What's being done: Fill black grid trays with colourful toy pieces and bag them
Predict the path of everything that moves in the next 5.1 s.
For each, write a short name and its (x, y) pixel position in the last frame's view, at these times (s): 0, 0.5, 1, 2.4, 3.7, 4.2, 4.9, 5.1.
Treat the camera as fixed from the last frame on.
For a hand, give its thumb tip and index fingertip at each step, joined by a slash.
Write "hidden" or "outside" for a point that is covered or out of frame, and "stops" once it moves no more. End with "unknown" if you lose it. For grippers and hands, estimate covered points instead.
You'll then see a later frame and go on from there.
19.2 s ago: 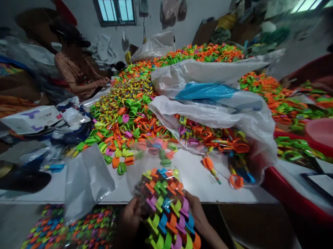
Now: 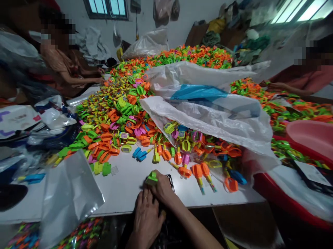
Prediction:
black grid tray: (162, 204) (157, 205) (155, 207) (152, 205) (156, 213) (154, 208) (154, 214) (155, 216)
green toy watch: (152, 179) (135, 177) stops
yellow toy watch: (156, 157) (153, 155) (148, 169) (139, 174) (142, 177) (142, 173) stops
blue toy watch: (142, 156) (142, 156) (142, 156) (142, 156) (152, 178) (148, 171) (147, 173) (149, 175)
orange toy watch: hidden hidden hidden hidden (156, 152) (157, 151) (170, 173) (162, 178)
left hand: (161, 204)/(156, 189) (154, 210)/(151, 193) (150, 211)/(147, 196) (147, 206)/(145, 193) (145, 180)/(147, 169) (143, 176)/(142, 159) (153, 179)/(152, 172) (154, 182)/(154, 168)
right hand: (149, 180)/(147, 178) (156, 157)/(153, 156) (151, 163)/(149, 163) (149, 154)/(146, 153) (154, 183)/(149, 181) (158, 164)/(154, 163) (156, 182)/(156, 180) (156, 184)/(151, 183)

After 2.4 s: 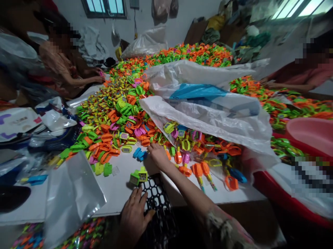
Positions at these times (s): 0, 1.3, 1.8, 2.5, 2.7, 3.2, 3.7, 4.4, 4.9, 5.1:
black grid tray: (155, 206) (159, 213) (158, 208) (158, 214) (159, 216) (151, 205) (154, 203) (155, 210) (151, 210) (148, 191)
blue toy watch: (143, 156) (155, 179) (151, 172) (150, 174) (152, 176) (142, 170) (144, 175) hidden hidden hidden
orange toy watch: hidden (159, 153) (159, 153) (173, 174) (165, 179) (148, 169) (150, 172) (153, 173) hidden hidden
orange toy watch: hidden hidden hidden hidden hidden hidden hidden (174, 172) (153, 173) (152, 172)
left hand: (150, 207)/(148, 194) (148, 181)/(150, 170) (147, 177)/(145, 161) (156, 180)/(155, 173) (157, 183)/(157, 170) (150, 174)/(150, 165) (151, 177)/(149, 165) (153, 178)/(154, 172) (158, 178)/(158, 170) (148, 165)/(146, 161)
right hand: (152, 156)/(148, 154) (157, 184)/(152, 182) (161, 166)/(157, 164) (159, 183)/(159, 181) (159, 185)/(154, 184) (167, 162)/(164, 160) (168, 154)/(167, 153) (160, 181)/(162, 184) (154, 182)/(150, 181) (161, 158)/(156, 155)

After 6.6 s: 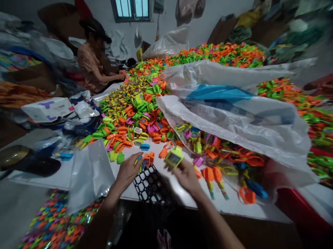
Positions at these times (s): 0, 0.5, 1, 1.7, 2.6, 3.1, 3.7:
black grid tray: (151, 185) (160, 186) (162, 186) (161, 187) (160, 190) (157, 198) (155, 200)
yellow toy watch: (174, 157) (142, 189) hidden hidden hidden (148, 162) (147, 163)
pink toy watch: (198, 161) (198, 161) (198, 161) hidden (184, 152) (160, 177) (150, 174)
left hand: (142, 158)/(143, 153) (145, 159)/(146, 154) (151, 171)/(151, 162) (149, 159)/(150, 152) (149, 157)/(151, 152) (149, 156)/(150, 148) (150, 162)/(148, 158)
right hand: (167, 163)/(165, 161) (143, 190)/(138, 189) (179, 168)/(174, 163) (187, 184)/(187, 181) (177, 160)/(173, 160) (152, 179)/(155, 179) (151, 181)/(146, 176)

